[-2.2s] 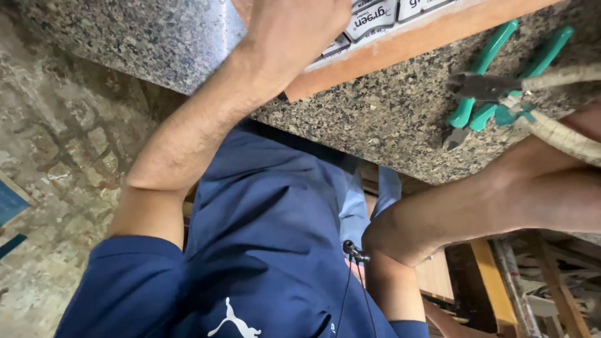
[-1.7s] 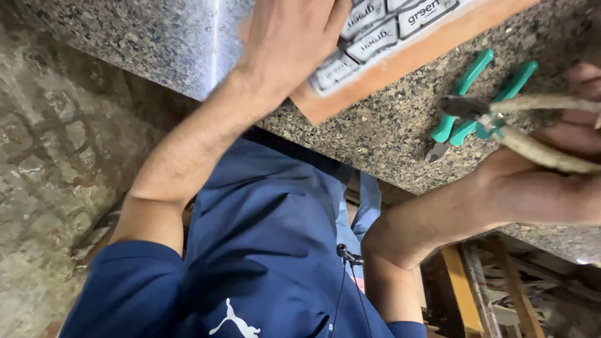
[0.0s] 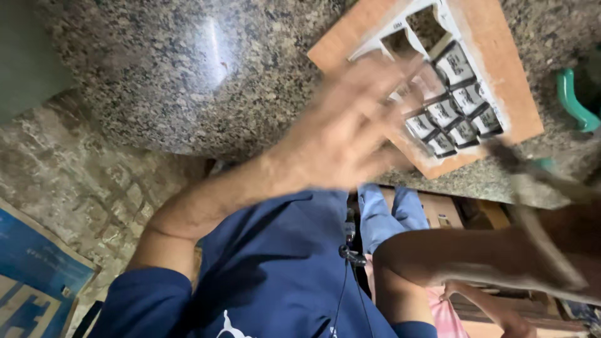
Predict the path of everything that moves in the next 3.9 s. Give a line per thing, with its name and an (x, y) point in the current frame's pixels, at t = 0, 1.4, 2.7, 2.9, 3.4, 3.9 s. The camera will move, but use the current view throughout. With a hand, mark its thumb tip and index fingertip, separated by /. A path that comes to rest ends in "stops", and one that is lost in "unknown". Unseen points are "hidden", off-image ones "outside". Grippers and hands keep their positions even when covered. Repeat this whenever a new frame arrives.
wooden die board with 'green' labels: (437, 80) (437, 86) (437, 96) (438, 92) (434, 89) (433, 88)
cutting pliers with cream taped handles: hidden (486, 137) (450, 156) (441, 154) (441, 134) (444, 127)
left hand: (403, 156)/(414, 87) (362, 85)/(359, 23) (364, 135)/(349, 73) (359, 138)/(348, 77) (364, 135)/(350, 74) (366, 134)/(349, 76)

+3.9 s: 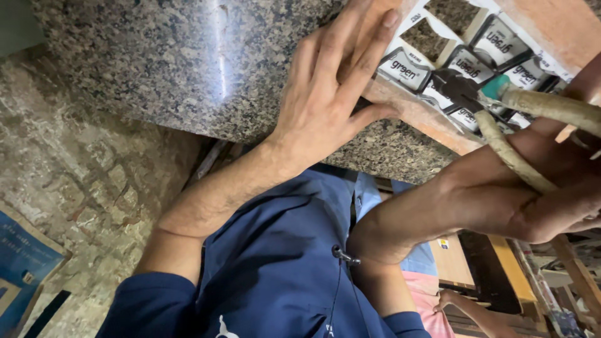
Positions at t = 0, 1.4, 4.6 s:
wooden die board with 'green' labels: (484, 56) (470, 63) (453, 46)
cutting pliers with cream taped handles: (498, 103) (478, 120) (510, 80)
left hand: (386, 115)/(380, 32) (389, 109)/(394, 20) (360, 102)/(383, 23)
right hand: (597, 181)/outside (567, 167)/(600, 163) (541, 147)/(556, 145)

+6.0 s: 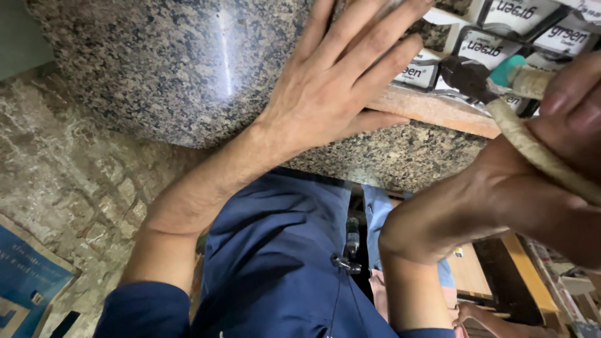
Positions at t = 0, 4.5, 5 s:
cutting pliers with cream taped handles: (507, 89) outside outside
right hand: outside/(574, 145) outside outside

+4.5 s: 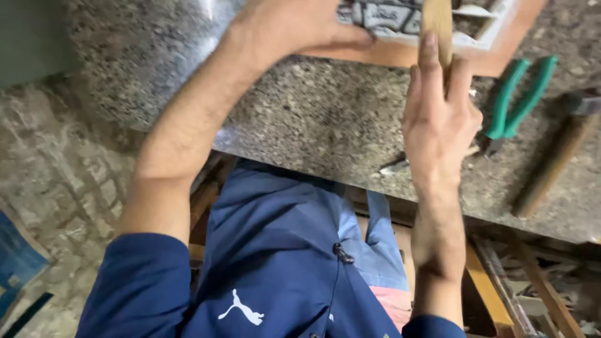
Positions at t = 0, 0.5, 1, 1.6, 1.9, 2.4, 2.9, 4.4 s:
wooden die board with 'green' labels: hidden hidden (410, 7) (409, 40) (411, 42) (415, 41) (413, 40) (420, 36)
cutting pliers with cream taped handles: (399, 163) (399, 163) (399, 163) (443, 175) (463, 80) outside outside outside
wooden mallet stick: (437, 33) (535, 28) (493, 112) (477, 105) stops
right hand: (442, 90)/(455, 60) (506, 83)/(535, 52) (468, 145)/(498, 141) (471, 174)/(466, 173) (557, 120)/(552, 98) (538, 71)/(558, 43) (528, 22)/outside (521, 92)/(537, 89)

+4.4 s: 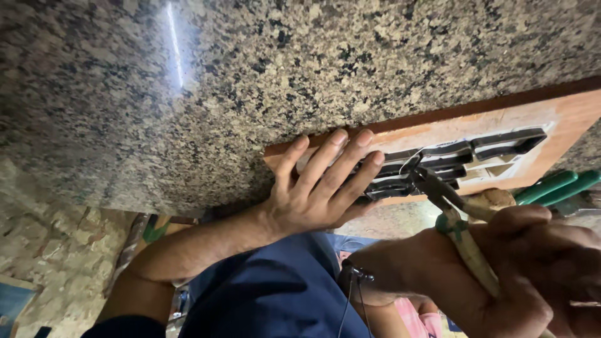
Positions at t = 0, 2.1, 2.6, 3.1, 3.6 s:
wooden die board with 'green' labels: (441, 155) (393, 158) (402, 159) (416, 165) (425, 165)
cutting pliers with cream taped handles: (460, 216) hidden (482, 161) (469, 197) (469, 210)
left hand: (376, 205)/(377, 153) (344, 173)/(340, 133) (368, 196)/(363, 132) (370, 208)/(369, 150) (369, 210)/(374, 156)

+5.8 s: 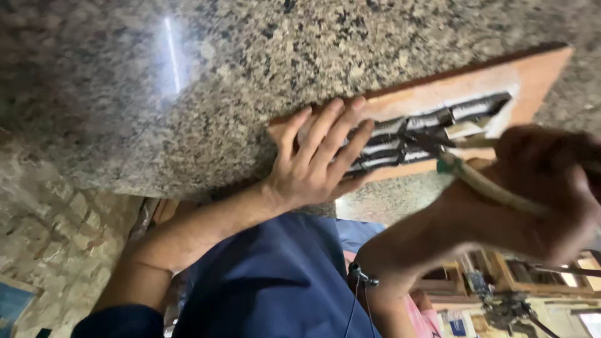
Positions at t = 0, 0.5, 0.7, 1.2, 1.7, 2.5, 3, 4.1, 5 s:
wooden die board with 'green' labels: (415, 129) (409, 123) (404, 110) (398, 90) (393, 71) (391, 64) (391, 55) (401, 68) (396, 54)
cutting pliers with cream taped handles: (460, 158) (524, 251) outside outside outside stops
wooden mallet stick: (475, 181) (475, 181) (475, 181) (475, 181) (491, 136) (507, 206) (425, 143) (514, 197) (514, 184)
left hand: (372, 176)/(368, 122) (379, 157)/(366, 100) (367, 139)/(370, 94) unknown
right hand: (573, 182)/(556, 152) outside (556, 222)/(583, 183) (459, 175)/(487, 156) (474, 142)/(519, 127) (475, 188)/(539, 210) (429, 155)/(456, 133) (488, 194)/(533, 190) (503, 189)/(540, 172)

